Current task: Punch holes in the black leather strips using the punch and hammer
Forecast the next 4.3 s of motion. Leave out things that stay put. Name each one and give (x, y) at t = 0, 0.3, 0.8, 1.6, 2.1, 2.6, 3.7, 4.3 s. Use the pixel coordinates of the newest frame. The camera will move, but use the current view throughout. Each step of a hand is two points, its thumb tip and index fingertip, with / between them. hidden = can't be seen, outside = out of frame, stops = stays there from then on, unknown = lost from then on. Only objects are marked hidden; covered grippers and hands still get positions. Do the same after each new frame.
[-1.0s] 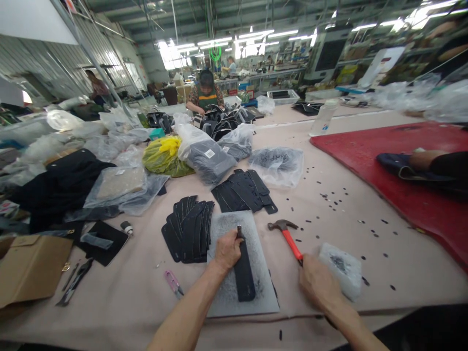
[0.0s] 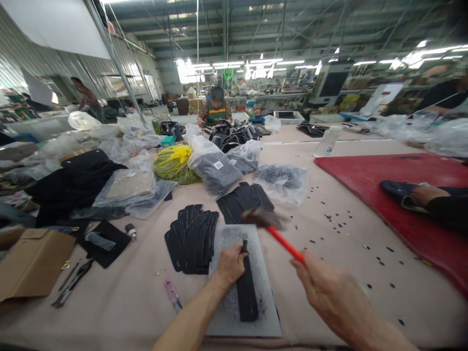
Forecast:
red-handled claw hammer: (300, 257) (327, 249) (306, 278) (307, 281) (307, 281) (307, 281) (304, 277) (313, 249)
metal hole punch: (244, 247) (245, 245) (244, 246) (231, 246) (227, 241) (232, 247) (241, 253) (243, 252)
black leather strip: (246, 289) (246, 289) (246, 289) (247, 283) (240, 246) stops
left hand: (242, 254)/(245, 254) (243, 254)/(245, 254) (243, 254)/(245, 254) (235, 253)/(238, 252) (233, 251)/(237, 248) (238, 256)/(243, 254) (240, 260)/(245, 256) (240, 260)/(244, 261)
right hand: (302, 262)/(309, 271) (312, 255)/(316, 267) (299, 273)/(299, 270) (249, 304)/(244, 273) (241, 273)/(240, 245) (250, 268)/(244, 246) (283, 264)/(284, 252) (299, 254)/(302, 262)

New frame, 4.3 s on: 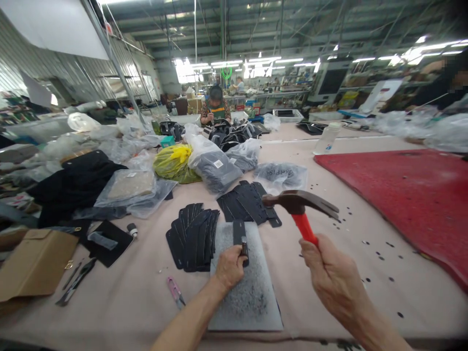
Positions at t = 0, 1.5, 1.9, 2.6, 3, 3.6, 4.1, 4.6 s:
red-handled claw hammer: (312, 244) (303, 280) stops
metal hole punch: (244, 250) (241, 252) (226, 241) (231, 246) (232, 246) (233, 248) (230, 247) (224, 264)
left hand: (241, 257)/(245, 258) (242, 257)/(246, 253) (232, 248)/(234, 249) (233, 254)/(237, 252) (234, 254)/(237, 253) (234, 255)/(238, 251) (234, 255)/(238, 250) (226, 271)/(231, 268)
right hand: (298, 249)/(301, 257) (251, 264)/(246, 252) (249, 264)/(245, 255) (248, 264)/(244, 259) (248, 261)/(246, 264) (281, 290)/(279, 288) (278, 300)/(278, 292) (239, 255)/(245, 249)

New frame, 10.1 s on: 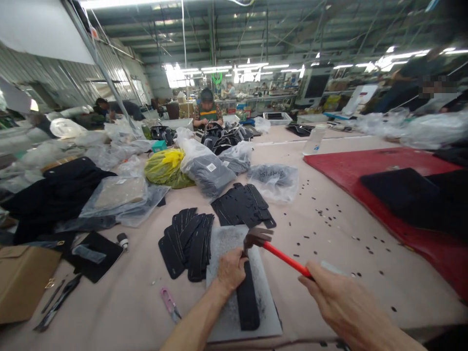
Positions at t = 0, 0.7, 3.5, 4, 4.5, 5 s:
metal hole punch: (245, 253) (241, 247) (232, 257) (229, 251) (230, 254) (234, 258)
black leather strip: (247, 296) (247, 290) (241, 255) (241, 255) (240, 246) (240, 246)
left hand: (242, 256)/(245, 257) (241, 251)/(243, 252) (236, 264)/(241, 260) (236, 261)/(240, 257) (238, 262)/(243, 258) (239, 264)/(243, 259)
right hand: (297, 275)/(308, 286) (248, 326)/(242, 281) unknown

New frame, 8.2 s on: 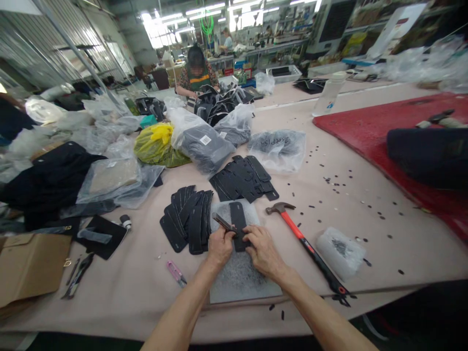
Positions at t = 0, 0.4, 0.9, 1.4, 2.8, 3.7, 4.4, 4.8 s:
metal hole punch: (226, 225) (228, 226) (227, 223) (227, 224) (143, 336) outside outside outside
pink thread snips: (175, 273) (175, 273) (175, 273) (175, 273) (175, 273) outside outside outside
left hand: (231, 233)/(235, 228) (231, 233)/(234, 228) (230, 233)/(233, 230) (231, 233)/(234, 229) (158, 329)/(163, 328) outside outside outside
right hand: (253, 249)/(244, 243) (251, 249)/(244, 244) (250, 248)/(246, 250) (255, 262)/(249, 251) (186, 279)/(188, 274) outside outside outside

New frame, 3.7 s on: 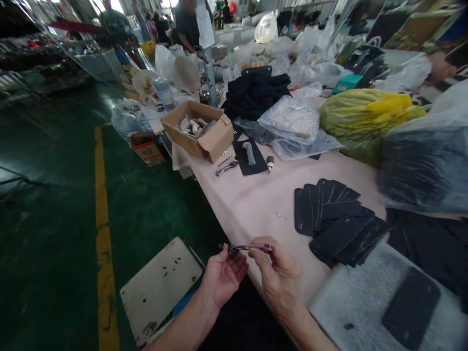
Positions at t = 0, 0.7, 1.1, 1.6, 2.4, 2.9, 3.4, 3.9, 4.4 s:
metal hole punch: (230, 251) (224, 246) (223, 245) (223, 246) (217, 243) (210, 243) stops
pink thread snips: (256, 248) (249, 243) (245, 243) (239, 247) (247, 253) (247, 261) (246, 270) (253, 277) (245, 275)
left hand: (227, 245)/(235, 251) (222, 242)/(230, 247) (223, 242)/(231, 246) (222, 244)/(230, 247) (218, 242)/(227, 247) (215, 245)/(224, 248) (211, 247)/(219, 243) (216, 253)/(220, 242) (212, 248)/(219, 242)
right hand: (255, 250)/(253, 249) (245, 246)/(244, 242) (243, 245)/(241, 243) (238, 247)/(235, 245) (241, 256)/(238, 250) (242, 266)/(235, 260) (240, 271)/(234, 266) (246, 277)/(242, 270) (240, 272)/(234, 264)

